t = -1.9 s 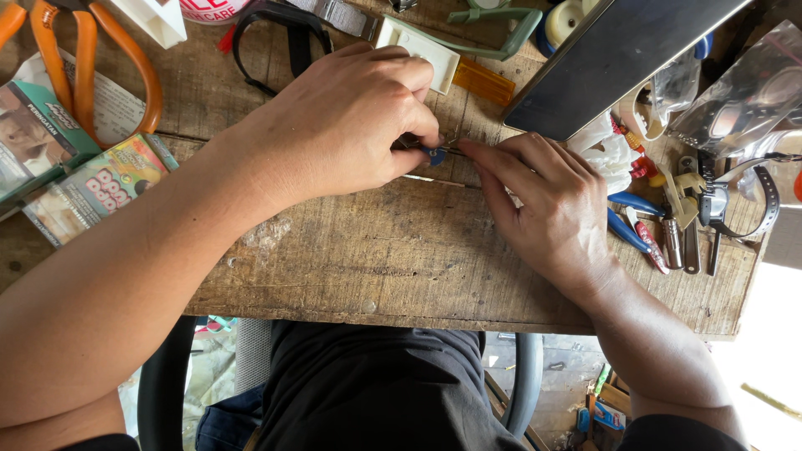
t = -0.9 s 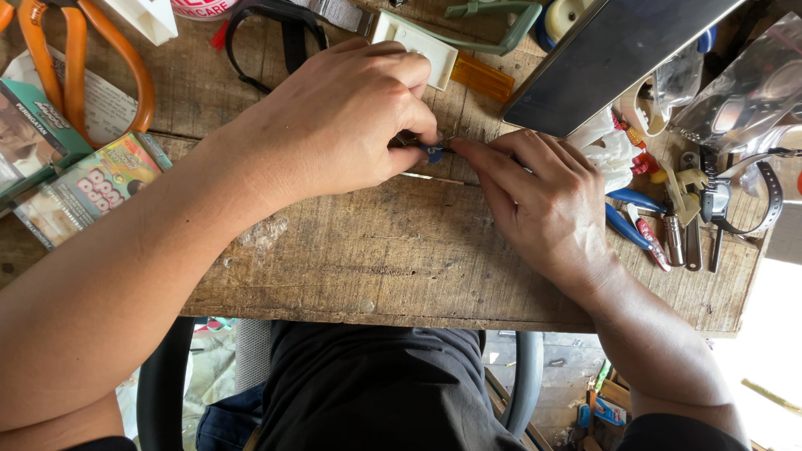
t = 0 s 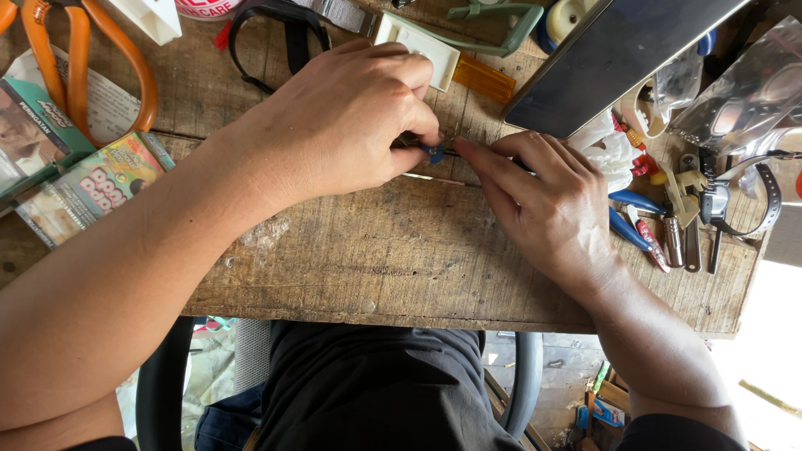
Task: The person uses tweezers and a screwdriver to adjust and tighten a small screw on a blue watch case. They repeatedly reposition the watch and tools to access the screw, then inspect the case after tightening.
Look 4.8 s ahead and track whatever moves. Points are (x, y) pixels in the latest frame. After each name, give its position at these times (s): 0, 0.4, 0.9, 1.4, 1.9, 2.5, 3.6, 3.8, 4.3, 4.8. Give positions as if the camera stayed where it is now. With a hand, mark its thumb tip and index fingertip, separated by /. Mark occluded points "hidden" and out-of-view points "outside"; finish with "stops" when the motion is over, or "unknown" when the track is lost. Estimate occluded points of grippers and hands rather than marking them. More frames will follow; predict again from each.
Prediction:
small round blue watch dial: (435, 154) (434, 155) (434, 152) (431, 151) (430, 150) (431, 134) stops
black tweezers: (489, 158) (490, 155) (489, 154) (496, 153) (493, 150) (487, 144) (429, 102) (427, 102) (421, 103) (435, 98)
left hand: (425, 156)/(428, 148) (424, 158)/(430, 149) (425, 158)/(426, 150) (418, 149)/(441, 141) (416, 149)/(437, 144) (360, 135)/(360, 115) (340, 120)/(348, 119) (345, 118)/(348, 113) (343, 113)/(353, 112) (348, 91)/(367, 98)
right hand: (479, 156)/(459, 140) (482, 157)/(458, 139) (480, 153)/(459, 140) (482, 150)/(463, 142) (483, 147)/(461, 140) (492, 145)/(476, 129) (422, 104)/(395, 96) (423, 98)/(390, 94) (411, 97)/(388, 99) (434, 102)/(399, 85)

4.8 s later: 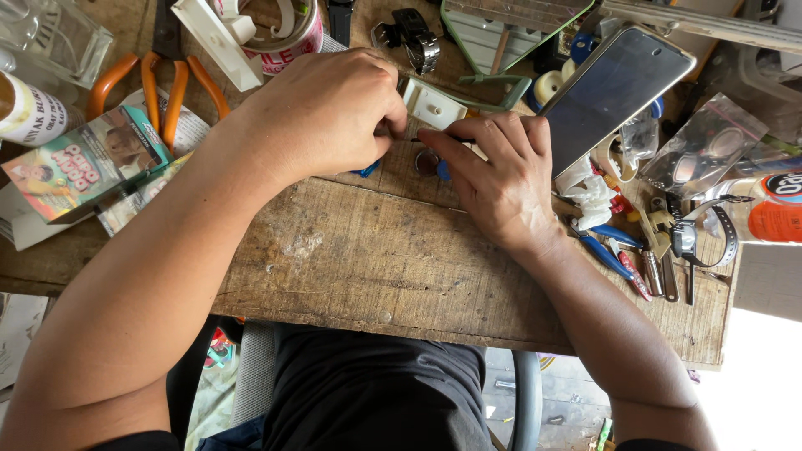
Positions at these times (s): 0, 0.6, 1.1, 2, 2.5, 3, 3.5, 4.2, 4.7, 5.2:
black tweezers: (451, 140) (466, 138) (489, 161) (502, 178) (497, 182) (498, 181) (498, 180) (498, 202) (487, 191) (486, 193)
left hand: (383, 134)/(395, 140) (398, 132)/(403, 140) (414, 145)/(412, 146) (436, 186)/(444, 161) (438, 181)/(440, 165) stops
right hand: (450, 144)/(424, 130) (454, 138)/(437, 126) (487, 161)/(470, 148) (489, 179)/(477, 169) (483, 184)/(470, 172) (480, 181)/(469, 170) (482, 182)/(469, 170) (488, 190)/(478, 170) (484, 185)/(464, 172) (481, 179)/(461, 170)

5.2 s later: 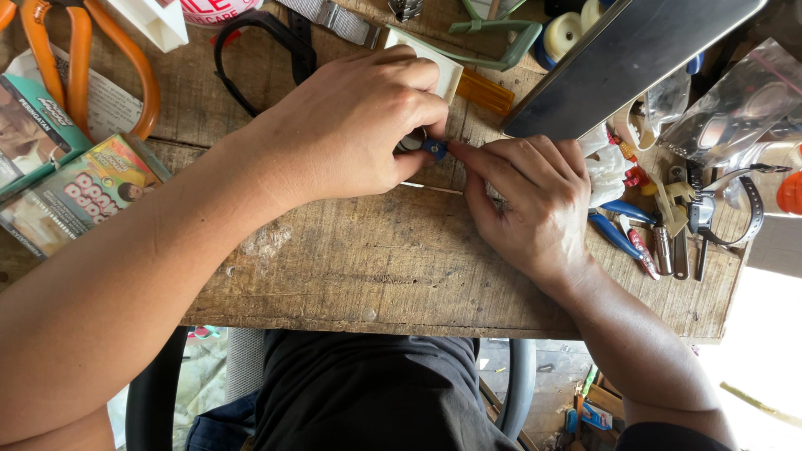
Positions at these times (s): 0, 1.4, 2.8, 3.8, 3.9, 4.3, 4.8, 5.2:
black tweezers: (482, 174) (481, 179) (483, 174) (487, 169) (498, 166) stops
left hand: (427, 160)/(421, 141) (427, 161)/(420, 140) (429, 157)/(418, 142) (430, 162)/(421, 140) (431, 163)/(422, 139) (423, 166)/(429, 136) (427, 167)/(445, 136) (430, 164)/(445, 136)
right hand: (477, 157)/(453, 147) (475, 171)/(458, 160) (473, 181)/(446, 159) (484, 168)/(470, 154) (491, 165)/(482, 150) (497, 163)/(486, 156) (497, 161)/(479, 158) (496, 159)/(476, 151)

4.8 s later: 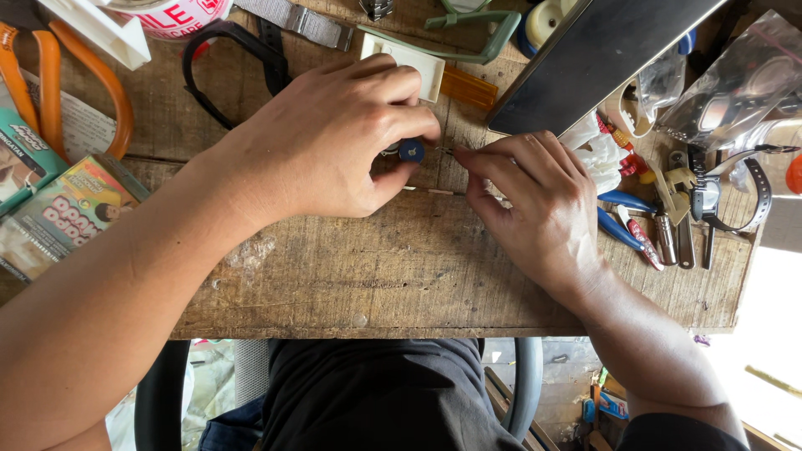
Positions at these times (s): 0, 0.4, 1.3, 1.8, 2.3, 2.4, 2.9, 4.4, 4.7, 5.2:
small round blue watch dial: (411, 150) (415, 151) (432, 156) (444, 159) stops
black tweezers: (479, 163) (481, 166) (515, 176) (521, 170) (516, 148) (515, 148) (510, 148) (513, 148) (513, 148) (507, 150)
left hand: (407, 169)/(425, 136) (410, 166)/(425, 136) (437, 149)/(447, 137) (443, 139)/(439, 134) (459, 112)/(445, 111) (462, 110)/(446, 114) (455, 115)/(437, 123) (460, 127)/(446, 130) (461, 128)/(450, 131) (431, 85)/(415, 84)
right hand: (479, 159)/(460, 157) (478, 157)/(456, 151) (484, 168)/(469, 151) (493, 164)/(480, 143) (495, 157)/(490, 142) (494, 158)/(486, 141) (488, 154)/(482, 142) (489, 154)/(480, 143) (489, 153)/(482, 144) (484, 155)/(473, 145)

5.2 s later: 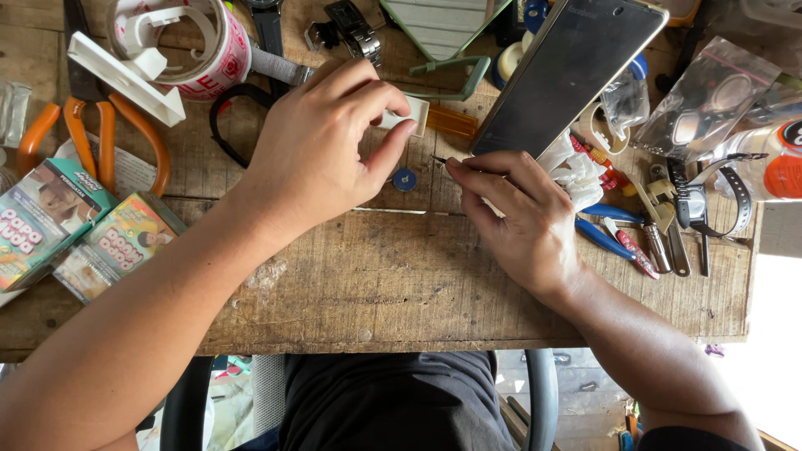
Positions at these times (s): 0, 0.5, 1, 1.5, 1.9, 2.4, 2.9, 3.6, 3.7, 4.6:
black tweezers: (482, 172) (471, 188) (465, 188) (462, 190) (461, 190) (461, 191) (460, 190) (463, 189) (463, 188) (454, 197)
left hand: (409, 122)/(396, 122) (384, 191)/(393, 160) (395, 195)/(397, 160) stops
right hand: (464, 177)/(452, 169) (446, 197)/(429, 185) (441, 195)/(427, 182) (438, 197)/(426, 185) (439, 199)/(425, 186) (438, 198)/(424, 187) (438, 199)/(424, 186) (439, 195)/(425, 184) (441, 194)/(425, 184) (442, 189)/(430, 177)

